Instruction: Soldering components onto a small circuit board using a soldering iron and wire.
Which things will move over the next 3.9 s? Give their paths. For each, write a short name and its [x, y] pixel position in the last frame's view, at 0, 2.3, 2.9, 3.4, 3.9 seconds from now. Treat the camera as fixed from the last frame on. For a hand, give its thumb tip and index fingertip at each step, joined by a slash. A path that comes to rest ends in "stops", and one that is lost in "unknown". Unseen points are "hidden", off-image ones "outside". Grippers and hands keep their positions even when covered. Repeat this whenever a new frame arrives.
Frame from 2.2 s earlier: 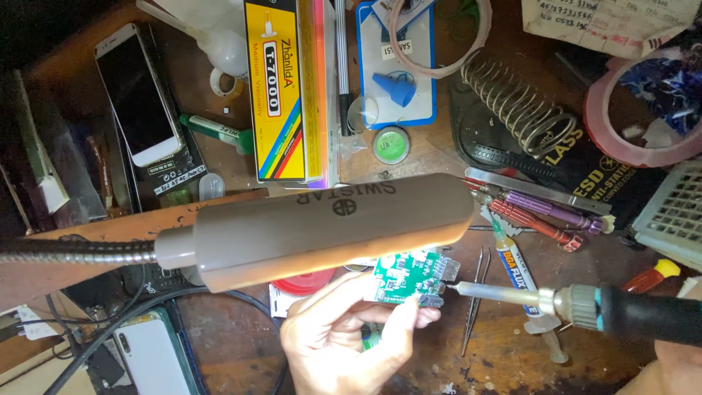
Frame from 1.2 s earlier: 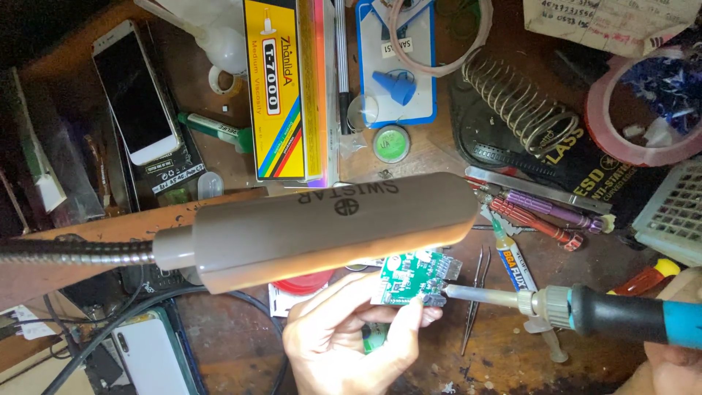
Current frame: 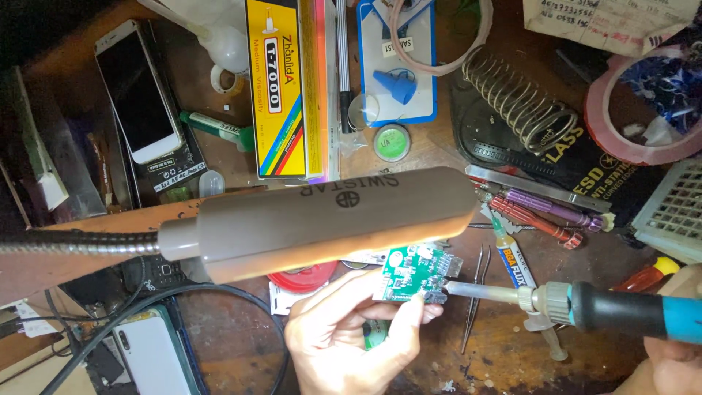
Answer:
small green circuit board: [418, 274] [392, 232] stops
blue-handled soldering iron: [609, 308] [622, 266] [622, 289] [595, 223] [599, 291]
left hand: [413, 305]/[407, 273] [384, 272]/[359, 251] outside [311, 391]/[300, 378] [339, 378]/[333, 366]
right hand: [679, 285]/[625, 273] outside outside/[690, 293] outside/[643, 250] outside/[694, 296]

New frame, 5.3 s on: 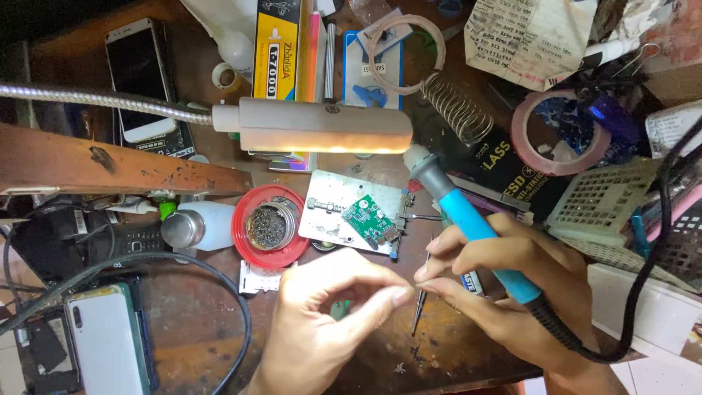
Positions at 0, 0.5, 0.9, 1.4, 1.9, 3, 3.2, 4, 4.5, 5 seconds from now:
small green circuit board: [371, 222] [371, 222] [374, 217] [362, 237] [370, 246] [372, 242] [375, 240] [374, 249] stops
blue-handled soldering iron: [452, 202] [443, 177] [416, 187] [433, 176] [451, 155] [488, 153] [486, 148] [490, 150] [487, 149] [491, 143]
short piece of thin wire: [426, 263] [377, 261] hidden hidden hidden hidden hidden hidden hidden hidden
left hand: [397, 293]/[396, 282] [355, 241]/[352, 229] [366, 245]/[359, 231] [368, 258]/[364, 249] [372, 260]/[361, 243] [380, 251]/[367, 236] [378, 247]/[366, 232] [386, 257]/[375, 233] [385, 249]/[370, 230] [378, 244]/[367, 226]
right hand: [423, 283]/[460, 254] [385, 262]/[422, 221] [378, 249]/[403, 219] [380, 260]/[423, 225] [398, 262]/[440, 208] [410, 261]/[465, 213] [405, 258]/[459, 207] [411, 259]/[466, 203] [408, 256]/[456, 211] [407, 247]/[457, 201]

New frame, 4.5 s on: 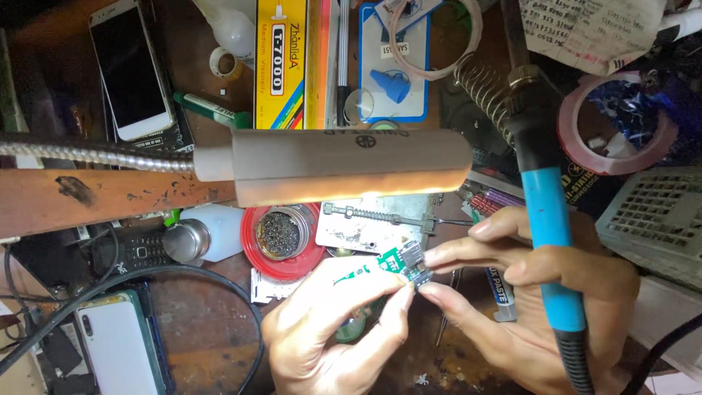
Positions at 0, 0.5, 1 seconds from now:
blue-handled soldering iron: [542, 176] [547, 170] [548, 157]
left hand: [409, 292]/[392, 276] [400, 285]/[387, 269] [410, 273]/[407, 255]
right hand: [435, 296]/[499, 257] [434, 285]/[501, 245] [441, 260]/[505, 227]

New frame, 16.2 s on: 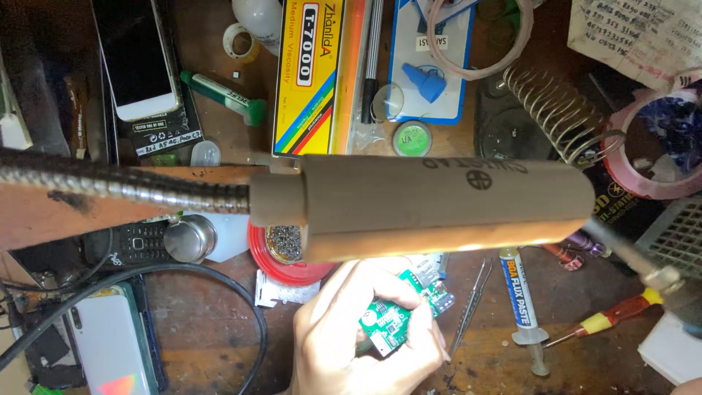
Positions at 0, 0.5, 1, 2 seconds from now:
small green circuit board: [404, 313] [404, 307] [395, 311] [410, 373]
blue-handled soldering iron: hidden [670, 273] outside [655, 289]
left hand: [423, 312]/[405, 300] [426, 313]/[413, 308] [414, 318]/[403, 311] [427, 383]/[420, 365]

